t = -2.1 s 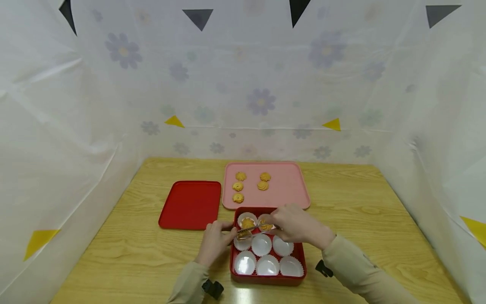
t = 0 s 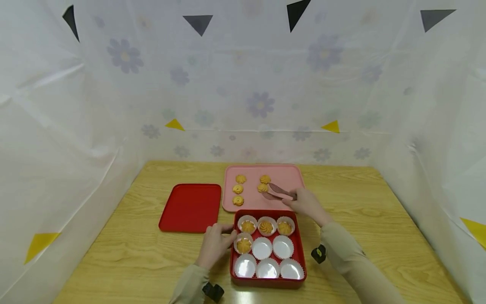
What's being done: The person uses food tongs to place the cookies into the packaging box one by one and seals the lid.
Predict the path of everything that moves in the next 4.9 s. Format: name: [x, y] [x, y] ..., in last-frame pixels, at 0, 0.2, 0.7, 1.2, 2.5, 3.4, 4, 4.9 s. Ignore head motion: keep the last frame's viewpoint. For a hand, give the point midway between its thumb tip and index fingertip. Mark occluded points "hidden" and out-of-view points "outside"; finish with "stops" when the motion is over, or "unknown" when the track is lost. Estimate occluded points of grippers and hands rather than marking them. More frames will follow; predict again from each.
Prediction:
metal food tongs: [281, 193] [279, 192] [277, 190] [275, 190] [275, 190] [285, 198] [291, 217] [289, 236]
golden swirl cookie: [263, 188] [263, 188] [263, 188] [263, 188] [264, 187] [266, 191] [265, 212] [264, 238]
right hand: [287, 203] [285, 201] [283, 198] [280, 198] [281, 197] [291, 205] [297, 222] [297, 240]

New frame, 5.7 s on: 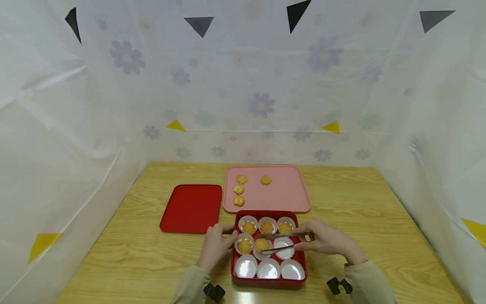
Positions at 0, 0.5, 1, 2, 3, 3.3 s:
metal food tongs: [287, 241] [286, 241] [288, 223] [291, 197] [283, 180] [281, 179]
right hand: [293, 243] [293, 243] [295, 229] [298, 203] [290, 186] [286, 186]

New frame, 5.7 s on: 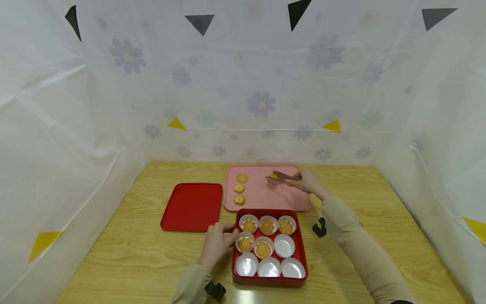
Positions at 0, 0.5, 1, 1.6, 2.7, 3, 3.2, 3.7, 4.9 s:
metal food tongs: [285, 179] [295, 185] [301, 203] [302, 232] [301, 235] [301, 234] [300, 232] [296, 223] [282, 202]
golden swirl cookie: [273, 177] [278, 182] [280, 202] [284, 237] [282, 244] stops
right hand: [291, 184] [301, 192] [308, 210] [311, 235] [310, 237] [310, 236] [309, 234] [304, 227] [290, 206]

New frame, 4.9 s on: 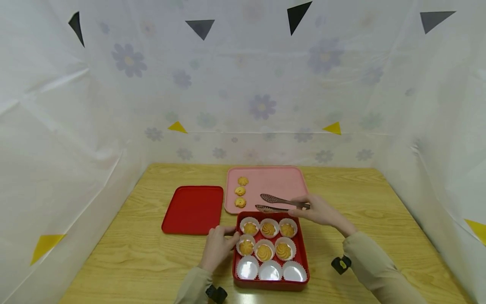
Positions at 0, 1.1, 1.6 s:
metal food tongs: [283, 204] [264, 196] [257, 196]
right hand: [290, 209] [270, 202] [265, 199]

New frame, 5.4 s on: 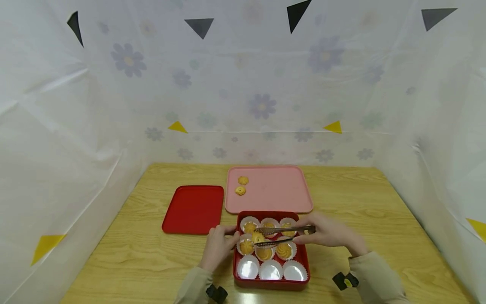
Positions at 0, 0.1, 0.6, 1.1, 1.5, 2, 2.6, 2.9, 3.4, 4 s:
metal food tongs: [284, 235] [281, 240] [272, 250] [269, 254] [270, 255] [270, 255] [271, 254] [276, 237] [278, 209] [270, 192]
golden ring cookie: [257, 237] [255, 243] [248, 256] [247, 263] [248, 265] [248, 266] stops
right hand: [293, 238] [289, 242] [280, 252] [277, 255] [278, 257] [277, 257] [280, 255] [286, 239] [285, 214] [276, 201]

